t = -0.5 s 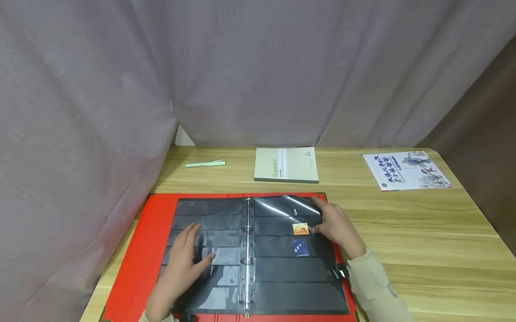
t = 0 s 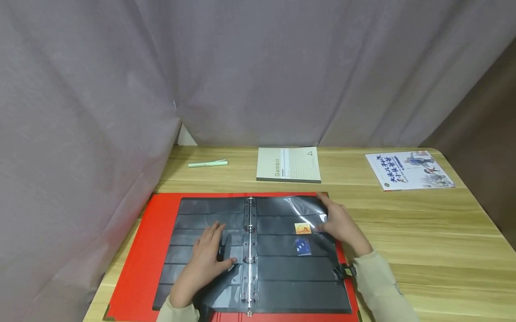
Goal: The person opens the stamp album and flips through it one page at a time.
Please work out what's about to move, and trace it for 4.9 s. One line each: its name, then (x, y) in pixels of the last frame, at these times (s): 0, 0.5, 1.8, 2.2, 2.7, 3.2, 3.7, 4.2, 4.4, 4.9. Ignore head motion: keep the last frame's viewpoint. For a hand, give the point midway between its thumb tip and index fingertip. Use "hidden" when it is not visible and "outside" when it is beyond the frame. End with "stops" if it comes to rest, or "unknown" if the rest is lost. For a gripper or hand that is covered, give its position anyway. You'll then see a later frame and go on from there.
black album page with orange and dark blue stamps: (298, 254) (298, 253) (300, 251) (299, 249) (297, 247) (290, 243) (281, 239) (275, 239) (272, 238) (262, 239)
right hand: (325, 209) (328, 207) (340, 225) (338, 222) (331, 217) (319, 209) (306, 203) (291, 198) (286, 197) (267, 197)

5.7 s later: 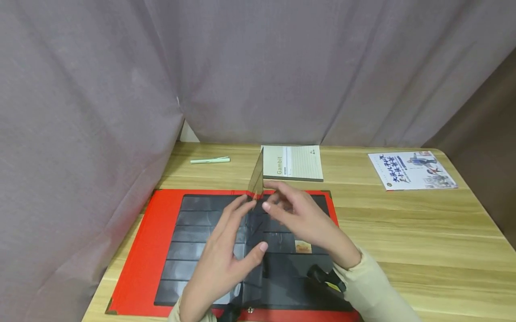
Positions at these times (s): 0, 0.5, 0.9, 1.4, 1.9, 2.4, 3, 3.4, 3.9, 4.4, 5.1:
black album page with orange and dark blue stamps: (256, 231) (247, 233) (237, 234) (224, 235) (213, 237) (205, 243) (207, 247) stops
black album page with light blue and orange stamps: (300, 251) (300, 251) (300, 251) (300, 251) (300, 251) (300, 251) (300, 251) (304, 244) (303, 245) (303, 242) (311, 231)
left hand: (270, 220) (254, 223) (242, 229) (215, 229) (179, 233) (182, 248) (191, 255) (194, 257) (195, 258) stops
right hand: (271, 196) (294, 200) (310, 202) (317, 204) (318, 209) (320, 213) (321, 212) (319, 213) (318, 214) (323, 209) (333, 206)

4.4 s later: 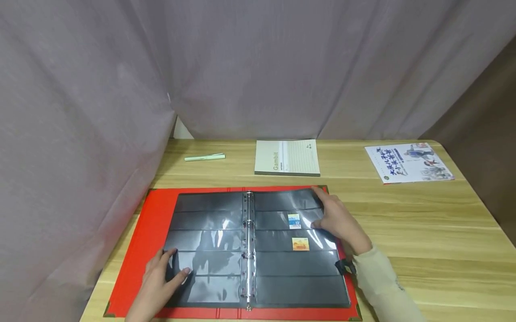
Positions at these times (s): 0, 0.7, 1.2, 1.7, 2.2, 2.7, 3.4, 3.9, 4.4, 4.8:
black album page with light blue and orange stamps: (298, 248) (298, 245) (298, 243) (296, 241) (289, 238) (278, 233) (268, 233) (259, 234) (242, 232) (226, 233)
left hand: (192, 258) (196, 257) (196, 257) (197, 250) (214, 232) (231, 224) (246, 221) (259, 215) (253, 214) (225, 217)
right hand: (320, 205) (330, 202) (335, 211) (326, 229) (320, 223) (302, 216) (281, 209) (267, 201) (241, 206) (228, 215)

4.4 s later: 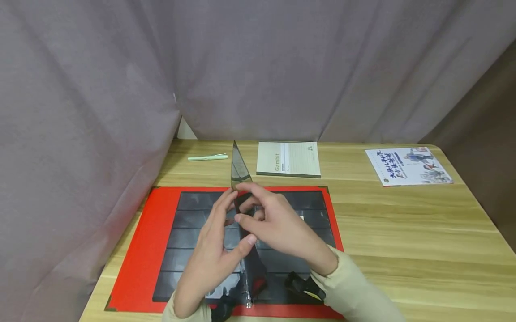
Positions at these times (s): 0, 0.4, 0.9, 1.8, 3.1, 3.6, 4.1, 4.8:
black album page with light blue and orange stamps: (244, 227) (229, 228) (217, 232) (203, 239) (202, 246) stops
left hand: (256, 210) (228, 212) (204, 214) (180, 222) (181, 234) (184, 236) (189, 235) (220, 230)
right hand: (243, 202) (231, 211) (247, 210) (296, 198) (320, 209) stops

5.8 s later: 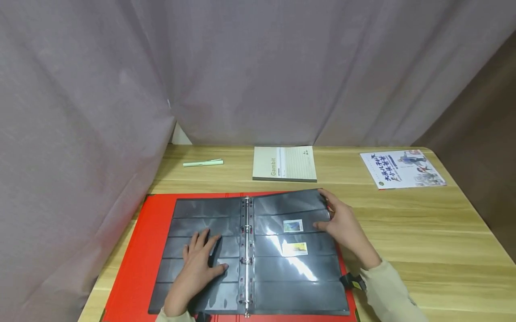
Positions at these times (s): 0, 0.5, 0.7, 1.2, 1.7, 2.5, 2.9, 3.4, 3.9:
black album page with green-blue and yellow stamps: (296, 253) (296, 252) (296, 251) (294, 249) (289, 246) (270, 241) (261, 242) (239, 240) (217, 245)
left hand: (233, 249) (234, 250) (234, 250) (234, 250) (237, 236) (263, 225) (261, 223) (242, 224) (213, 230)
right hand: (324, 206) (326, 213) (328, 218) (332, 230) (328, 231) (291, 220) (272, 222) (242, 229) (250, 222)

